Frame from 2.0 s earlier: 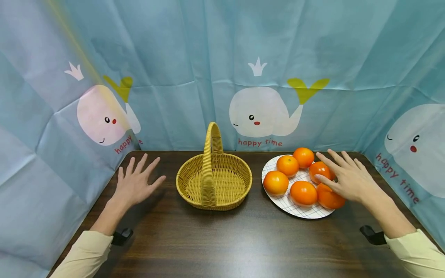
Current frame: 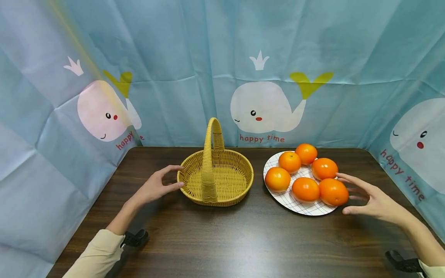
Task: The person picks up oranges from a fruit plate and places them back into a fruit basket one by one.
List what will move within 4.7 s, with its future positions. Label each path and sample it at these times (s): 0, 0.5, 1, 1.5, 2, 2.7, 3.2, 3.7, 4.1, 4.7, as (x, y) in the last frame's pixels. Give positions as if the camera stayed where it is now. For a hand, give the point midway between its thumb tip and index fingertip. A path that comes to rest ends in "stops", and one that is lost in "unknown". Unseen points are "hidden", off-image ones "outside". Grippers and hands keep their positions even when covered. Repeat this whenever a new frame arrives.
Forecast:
orange: (334, 192) (334, 193) (347, 187) (342, 177) (322, 167) (288, 161) (272, 163) (256, 165) (245, 169) (215, 186)
right hand: (339, 194) (334, 194) (348, 188) (346, 179) (326, 168) (291, 163) (273, 163) (255, 166) (243, 170) (250, 172)

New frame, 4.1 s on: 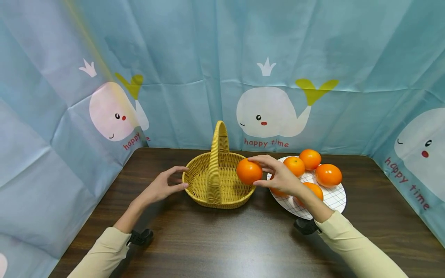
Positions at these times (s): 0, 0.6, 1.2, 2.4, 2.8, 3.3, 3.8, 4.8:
orange: (250, 171) (227, 190) stops
orange: (310, 195) (310, 195) (310, 195) (310, 195) (309, 195) (313, 191) (316, 183) (299, 165)
right hand: (247, 173) (254, 175) (293, 169) (313, 193) (311, 195) (314, 193) (317, 185) (300, 167)

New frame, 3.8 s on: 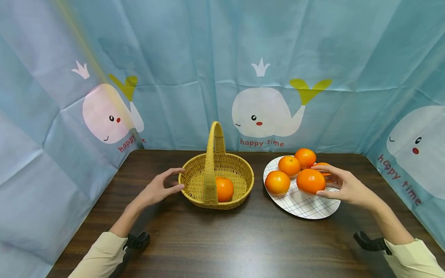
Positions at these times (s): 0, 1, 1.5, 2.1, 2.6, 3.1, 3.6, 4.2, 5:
orange: (311, 181) (294, 164) (282, 162) (269, 164) (258, 162) (246, 164) (243, 166) (212, 170) (212, 170)
right hand: (313, 183) (295, 166) (284, 163) (270, 164) (258, 164) (244, 165) (240, 167) (256, 164) (288, 166)

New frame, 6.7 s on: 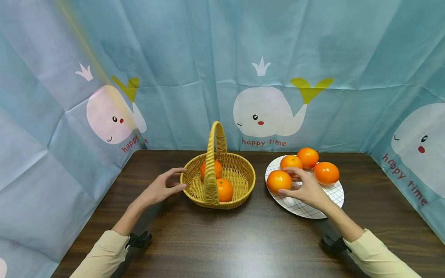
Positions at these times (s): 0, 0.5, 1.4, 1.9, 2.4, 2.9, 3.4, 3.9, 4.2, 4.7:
orange: (280, 182) (279, 183) (278, 175) (273, 170) (270, 168) (267, 168) (263, 165) (254, 163) (250, 164) (246, 167)
right hand: (278, 182) (278, 183) (278, 175) (273, 170) (270, 168) (267, 167) (262, 165) (254, 163) (250, 164) (244, 167)

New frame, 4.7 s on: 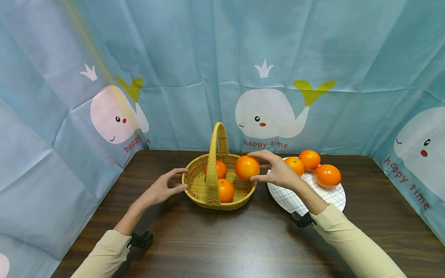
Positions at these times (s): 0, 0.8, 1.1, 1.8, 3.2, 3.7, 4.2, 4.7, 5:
orange: (248, 168) (236, 179) stops
right hand: (246, 168) (252, 167) (264, 167) (291, 164) (331, 164) (331, 170) (327, 174) (331, 171) (329, 168)

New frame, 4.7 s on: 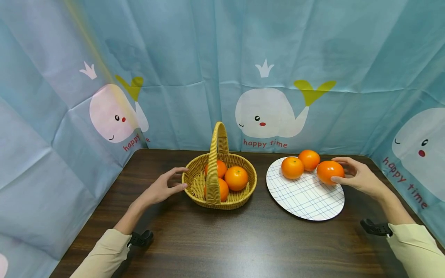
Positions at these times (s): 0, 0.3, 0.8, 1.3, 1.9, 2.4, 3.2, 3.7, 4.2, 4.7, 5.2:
orange: (330, 172) (329, 170) (319, 166) (310, 163) (297, 162) (284, 162) (267, 166) (259, 169) (249, 174) (242, 180) (233, 187)
right hand: (330, 171) (328, 168) (319, 164) (309, 163) (297, 161) (284, 161) (267, 165) (259, 168) (248, 173) (240, 180) (246, 179)

